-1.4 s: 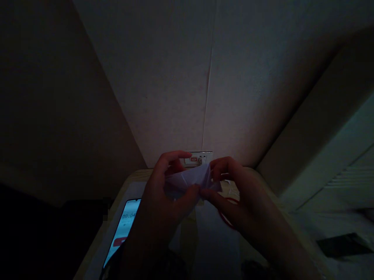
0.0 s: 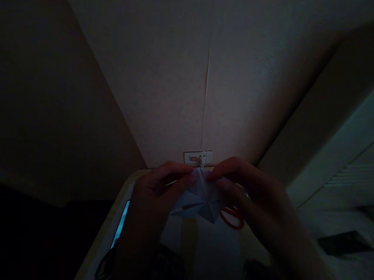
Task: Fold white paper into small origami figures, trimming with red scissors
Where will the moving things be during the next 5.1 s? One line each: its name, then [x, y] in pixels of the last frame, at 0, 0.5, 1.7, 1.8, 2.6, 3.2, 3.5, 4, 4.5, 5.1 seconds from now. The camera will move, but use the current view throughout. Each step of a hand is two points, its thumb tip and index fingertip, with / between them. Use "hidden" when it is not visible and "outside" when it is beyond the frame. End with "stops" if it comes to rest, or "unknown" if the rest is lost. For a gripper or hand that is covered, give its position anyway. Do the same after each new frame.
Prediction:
folded white paper figure: [201, 196] [204, 198] [211, 215] [211, 215] [211, 198] [203, 191] [204, 185] [202, 181] [207, 177] [207, 175]
left hand: [199, 174]/[195, 174] [202, 183]/[200, 189] [205, 188]/[207, 194] [204, 187]/[206, 193] [207, 189]/[202, 165] [202, 175]/[187, 155] [197, 175]/[181, 149] [190, 171]/[166, 163] [193, 167]/[197, 163] [205, 180]/[208, 165]
right hand: [211, 179]/[210, 185] [212, 180]/[211, 192] [210, 195]/[223, 203] [210, 194]/[223, 205] [221, 173]/[230, 188] [217, 182]/[220, 182] [223, 178]/[228, 178] [220, 178]/[228, 177] [210, 188]/[211, 187] [209, 182]/[215, 179]

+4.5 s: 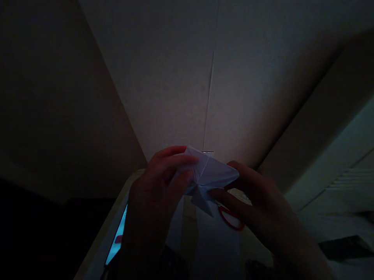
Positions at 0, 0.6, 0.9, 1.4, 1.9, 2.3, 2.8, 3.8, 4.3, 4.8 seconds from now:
folded white paper figure: [206, 177] [207, 175] [206, 175] [203, 177] [203, 178] [205, 179] [204, 181] [205, 182] [204, 181] [197, 172]
left hand: [192, 168]/[196, 163] [204, 181]/[207, 166] [203, 177]/[206, 164] [196, 175]/[200, 164] [191, 175]/[200, 166] [191, 176]/[202, 168] [189, 178]/[204, 170] [195, 171]/[194, 155] [202, 181]/[200, 158] [197, 172]/[172, 138]
right hand: [209, 189]/[210, 187] [208, 183]/[214, 180] [210, 181]/[214, 179] [216, 175]/[215, 176] [217, 176]/[216, 182] [215, 176]/[215, 175] [217, 178]/[214, 177] [216, 175]/[210, 174] [218, 175]/[214, 174] [224, 182]/[230, 171]

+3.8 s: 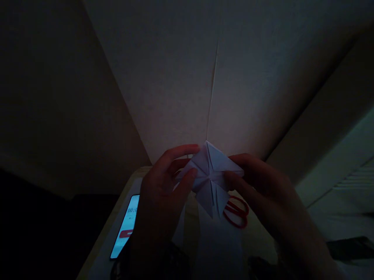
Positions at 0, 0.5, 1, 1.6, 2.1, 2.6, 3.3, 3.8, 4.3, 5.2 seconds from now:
folded white paper figure: [210, 177] [209, 176] [201, 167] [195, 168] [198, 172] [203, 171] [204, 165] [205, 164] [201, 163] [206, 167]
left hand: [199, 166]/[198, 151] [207, 177]/[205, 153] [201, 168]/[176, 133] [202, 171]/[190, 162] [204, 174]/[189, 162] [205, 173]/[196, 155] [210, 169]/[195, 146] [211, 170]/[195, 146] [210, 165]/[189, 145] [210, 169]/[196, 147]
right hand: [221, 171]/[214, 170] [223, 171]/[218, 169] [229, 178]/[236, 166] [222, 190]/[218, 174] [226, 193]/[217, 176] [231, 188]/[222, 179] [224, 176]/[224, 180] [230, 168]/[231, 173] [222, 172]/[222, 176] [228, 169]/[228, 172]

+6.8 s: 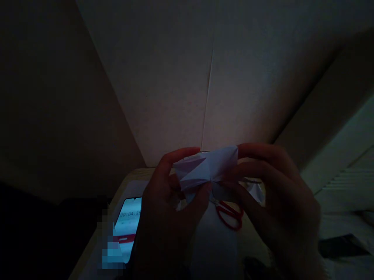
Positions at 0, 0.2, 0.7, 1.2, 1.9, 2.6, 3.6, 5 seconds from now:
folded white paper figure: [207, 172] [208, 173] [208, 173] [209, 172] [205, 171] [201, 172] [197, 176] [203, 172]
left hand: [211, 181]/[200, 153] [214, 184]/[200, 153] [215, 182]/[199, 152] [217, 180]/[200, 154] [214, 173]/[193, 156] [209, 173]/[191, 158] [211, 176]/[190, 157] [210, 181]/[187, 146]
right hand: [221, 178]/[226, 180] [221, 178]/[227, 182] [222, 185]/[228, 187] [224, 183]/[229, 186] [222, 185]/[221, 185] [227, 176]/[237, 187] [218, 178]/[222, 175] [206, 186]/[209, 185]

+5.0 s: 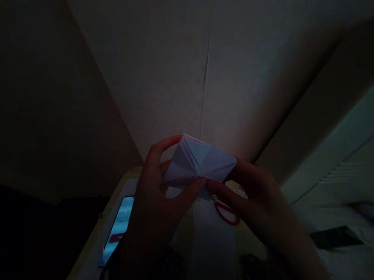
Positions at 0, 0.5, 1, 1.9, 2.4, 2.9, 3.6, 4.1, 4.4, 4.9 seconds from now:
folded white paper figure: [199, 166] [223, 147] [229, 142] [230, 141] [223, 143] [215, 159] [225, 164] [223, 168] [228, 167] [230, 168]
left hand: [206, 175]/[182, 140] [212, 185]/[174, 129] [208, 179]/[203, 169] [199, 166]/[202, 167] [190, 164]/[198, 164] [194, 169]/[201, 162] [193, 169]/[206, 169] [193, 171]/[201, 176] [194, 173]/[203, 179] [195, 173]/[203, 179]
right hand: [202, 180]/[205, 180] [215, 161]/[217, 157] [220, 159]/[226, 157] [214, 168]/[223, 161] [208, 170]/[212, 163] [224, 168]/[265, 121] [224, 163]/[252, 125] [217, 171]/[244, 126] [218, 167]/[240, 131] [221, 170]/[244, 135]

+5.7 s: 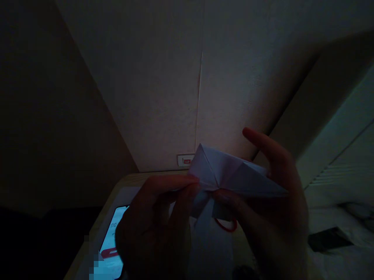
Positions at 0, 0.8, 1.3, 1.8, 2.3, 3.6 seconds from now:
left hand: [189, 178]/[195, 186] [192, 183]/[195, 193] [191, 181]/[194, 188] [183, 176]/[185, 188] [209, 201]/[203, 186] [202, 188]/[201, 206]
right hand: [212, 183]/[246, 134] [218, 182]/[240, 144] [211, 182]/[244, 137] [216, 177]/[242, 142] [221, 177]/[238, 149] [220, 180]/[241, 147]

